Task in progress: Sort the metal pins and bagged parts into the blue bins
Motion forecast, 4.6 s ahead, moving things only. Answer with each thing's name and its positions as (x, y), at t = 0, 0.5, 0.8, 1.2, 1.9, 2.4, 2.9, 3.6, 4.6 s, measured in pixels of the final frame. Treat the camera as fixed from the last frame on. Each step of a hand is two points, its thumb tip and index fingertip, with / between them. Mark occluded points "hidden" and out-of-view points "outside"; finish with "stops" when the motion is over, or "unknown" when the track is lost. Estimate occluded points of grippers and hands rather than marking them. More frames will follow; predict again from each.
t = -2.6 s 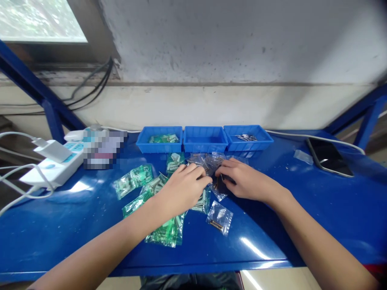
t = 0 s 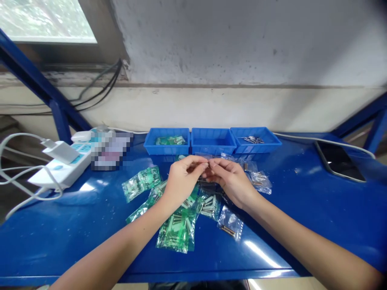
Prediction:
small clear plastic bag: (207, 165) (212, 167) (212, 167) (212, 168) (211, 168) (217, 166) (216, 169) (217, 170) (212, 168)
left hand: (206, 165)/(207, 163) (209, 164)/(208, 160) (209, 164)/(207, 163) (208, 164)/(207, 158) (204, 164)/(204, 163) (209, 167)/(211, 166) (211, 171)/(210, 173) (211, 172)/(211, 171) (207, 164)/(206, 164)
right hand: (210, 162)/(206, 164) (213, 169)/(214, 176) (214, 174)/(213, 163) (217, 168)/(215, 167) (217, 170)/(215, 172) (222, 163)/(221, 162) (223, 170)/(217, 168) (226, 172)/(219, 170) (217, 177)/(210, 172)

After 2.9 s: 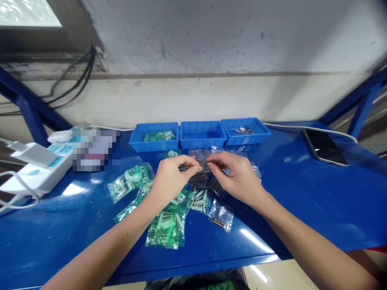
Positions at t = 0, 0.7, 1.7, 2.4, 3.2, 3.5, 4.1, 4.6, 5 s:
small clear plastic bag: (204, 164) (205, 165) (199, 163) (203, 166) (200, 167) (199, 166) (204, 167) (199, 170) (202, 168)
left hand: (201, 166)/(200, 167) (200, 167)/(201, 166) (196, 159)/(195, 159) (199, 165)/(198, 166) (200, 164)/(201, 163) (199, 160)/(201, 158) (202, 168)/(204, 162) (197, 175)/(202, 164) (202, 166)/(201, 164)
right hand: (212, 164)/(207, 162) (215, 166)/(208, 164) (206, 172)/(200, 167) (214, 164)/(207, 165) (205, 168)/(199, 164) (203, 168)/(201, 162) (212, 164)/(204, 162) (210, 169)/(202, 169) (206, 166)/(204, 164)

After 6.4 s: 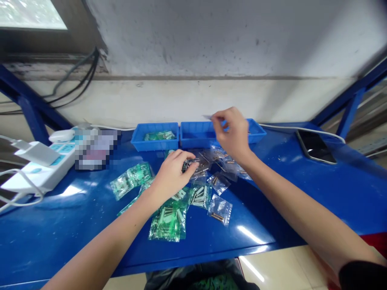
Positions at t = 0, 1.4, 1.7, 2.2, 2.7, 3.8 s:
small clear plastic bag: (210, 118) (198, 135) stops
left hand: (198, 165)/(197, 161) (197, 164)/(200, 163) (196, 160)/(198, 172) (191, 167)/(193, 165) (196, 165)/(197, 168) (195, 164)/(196, 173)
right hand: (212, 125)/(209, 127) (208, 164)/(206, 166) (207, 167)/(205, 166) (235, 138)/(241, 127) (206, 168)/(202, 161) (208, 169)/(206, 168)

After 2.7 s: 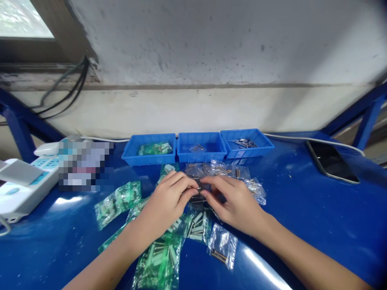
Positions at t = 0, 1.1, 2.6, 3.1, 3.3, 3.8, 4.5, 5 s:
left hand: (193, 187)/(195, 189) (191, 188)/(193, 197) (193, 188)/(198, 181) (190, 187)/(192, 194) (189, 188)/(194, 191) (181, 187)/(183, 187) (174, 178)/(177, 179) (194, 188)/(196, 184)
right hand: (205, 191)/(200, 182) (207, 195)/(204, 193) (208, 189)/(203, 187) (207, 194)/(203, 190) (212, 188)/(208, 186) (232, 163)/(239, 143) (208, 189)/(203, 170) (209, 192)/(205, 190)

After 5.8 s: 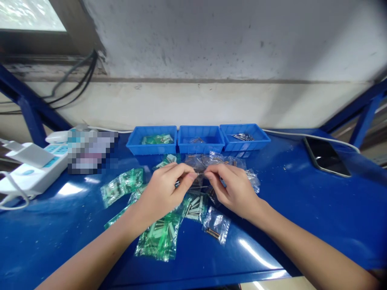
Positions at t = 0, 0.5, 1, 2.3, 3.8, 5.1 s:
thin metal pin: (201, 174) (211, 164) hidden hidden hidden hidden
thin metal pin: hidden hidden hidden (197, 173) (196, 179) (214, 165)
left hand: (193, 174)/(194, 178) (181, 167)/(182, 171) (180, 171)/(182, 173) (191, 174)/(190, 185) (192, 172)/(191, 187) (186, 174)/(190, 178)
right hand: (209, 176)/(205, 175) (225, 167)/(220, 169) (221, 160)/(221, 149) (204, 178)/(201, 173) (204, 180)/(202, 180) (225, 167)/(221, 169)

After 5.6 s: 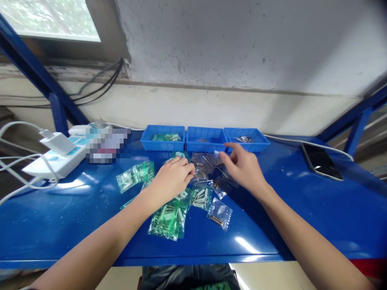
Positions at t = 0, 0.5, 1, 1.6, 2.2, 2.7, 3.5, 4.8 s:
thin metal pin: hidden (204, 171) (207, 170) (205, 166) (205, 167) (249, 126) hidden hidden
left hand: (191, 174)/(191, 177) (199, 170)/(203, 165) (204, 171)/(208, 168) (200, 167)/(201, 170) (199, 165)/(198, 173) (194, 178)/(201, 175) (200, 164)/(199, 166) (197, 168)/(200, 169)
right hand: (223, 153)/(225, 146) (207, 176)/(205, 175) (208, 175)/(206, 179) (211, 171)/(208, 170) (210, 172)/(207, 169) (250, 137)/(256, 131) (207, 169)/(206, 167) (211, 168)/(206, 165)

